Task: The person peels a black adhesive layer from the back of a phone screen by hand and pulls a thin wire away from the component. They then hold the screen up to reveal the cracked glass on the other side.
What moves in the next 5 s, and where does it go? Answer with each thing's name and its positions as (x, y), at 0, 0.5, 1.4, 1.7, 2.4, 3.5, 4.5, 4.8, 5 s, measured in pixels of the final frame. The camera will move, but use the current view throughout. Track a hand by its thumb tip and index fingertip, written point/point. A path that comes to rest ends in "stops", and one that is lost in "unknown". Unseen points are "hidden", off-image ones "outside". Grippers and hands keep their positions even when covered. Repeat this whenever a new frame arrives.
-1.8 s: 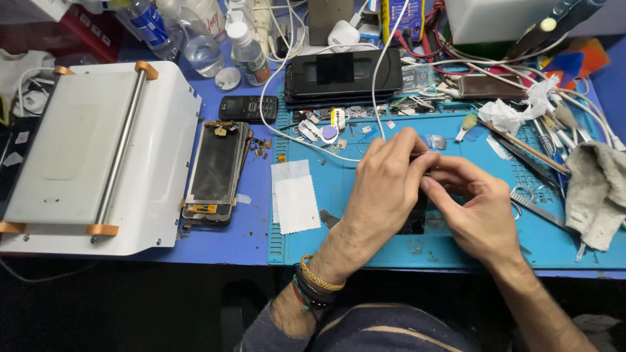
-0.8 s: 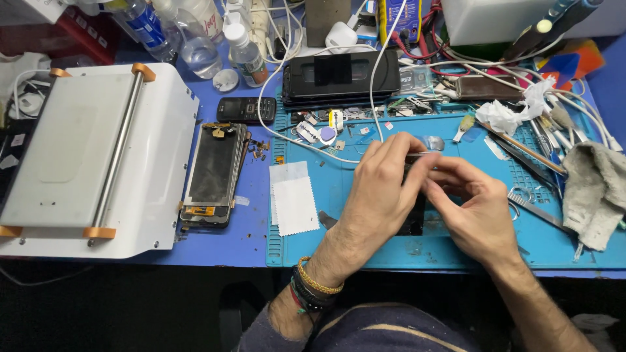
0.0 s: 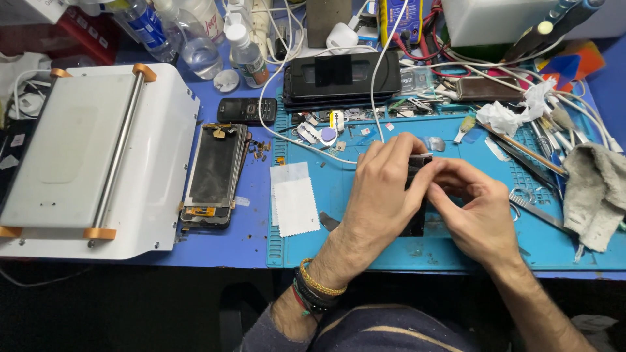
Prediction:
left hand: (436, 163)/(420, 155) (414, 166)/(422, 154) (420, 157)/(415, 150) (421, 160)/(412, 157) (394, 147)/(400, 134) (421, 159)/(412, 152) (421, 162)/(412, 155) (412, 163)/(411, 154) (419, 162)/(412, 152)

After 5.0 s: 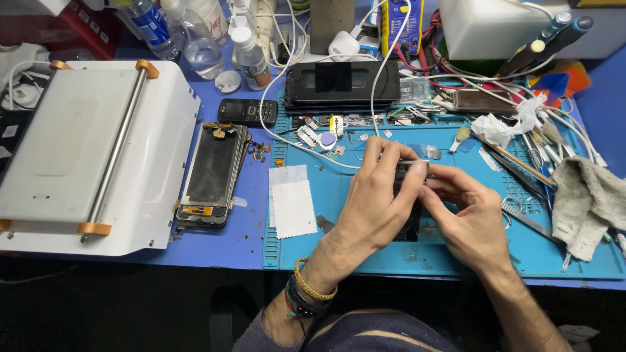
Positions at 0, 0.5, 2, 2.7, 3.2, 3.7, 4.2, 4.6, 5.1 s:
left hand: (418, 167)/(412, 157) (408, 164)/(410, 159) (402, 168)/(409, 158) (404, 169)/(409, 158) (411, 168)/(409, 161) (395, 168)/(408, 157) (419, 164)/(407, 162) (401, 164)/(408, 161) (408, 169)/(403, 161)

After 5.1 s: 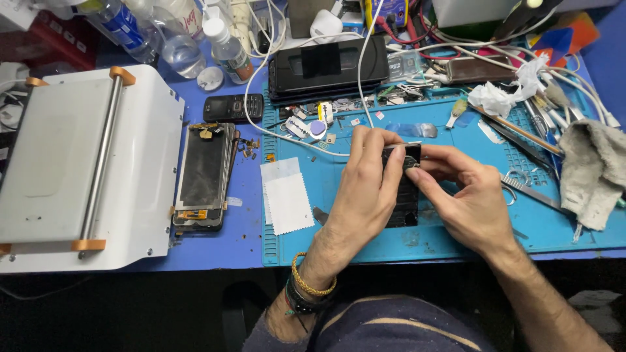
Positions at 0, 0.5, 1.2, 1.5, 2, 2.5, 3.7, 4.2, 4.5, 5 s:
right hand: (415, 175)/(417, 151) (413, 176)/(414, 152) (433, 162)/(415, 149) (415, 139)/(414, 140) (414, 160)/(416, 150) (416, 158)/(415, 164) (424, 166)/(413, 162) (417, 170)/(414, 159) (429, 153)/(422, 159) (417, 171)/(417, 159)

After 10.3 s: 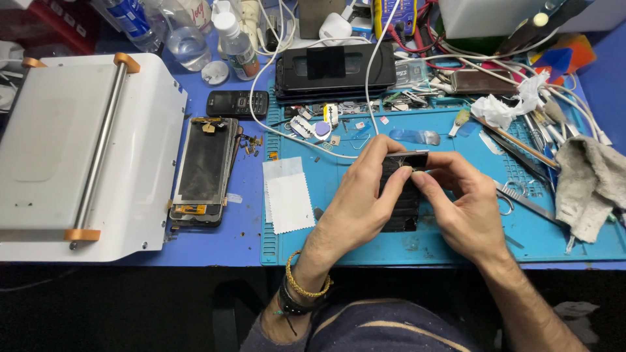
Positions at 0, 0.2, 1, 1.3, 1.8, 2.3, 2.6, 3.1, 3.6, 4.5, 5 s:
left hand: (407, 168)/(399, 156) (408, 170)/(400, 155) (410, 177)/(394, 154) (415, 162)/(396, 155) (403, 160)/(396, 154) (412, 157)/(400, 148) (405, 154)/(401, 150) (411, 159)/(401, 157) (399, 149)/(396, 150) (412, 160)/(395, 157) (395, 161)/(401, 151)

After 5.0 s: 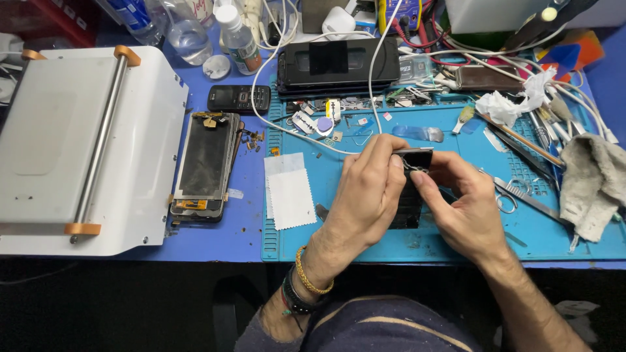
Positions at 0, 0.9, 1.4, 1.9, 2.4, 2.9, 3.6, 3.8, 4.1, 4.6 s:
left hand: (398, 157)/(405, 147) (403, 155)/(402, 152) (403, 165)/(402, 146) (410, 160)/(406, 149) (407, 171)/(405, 149) stops
right hand: (416, 177)/(415, 161) (414, 178)/(414, 162) (414, 177)/(414, 162) (416, 176)/(415, 163) (419, 161)/(418, 164) (424, 175)/(415, 161) (428, 178)/(420, 168) (428, 169)/(424, 176) (426, 175)/(422, 175) (420, 168)/(418, 171)

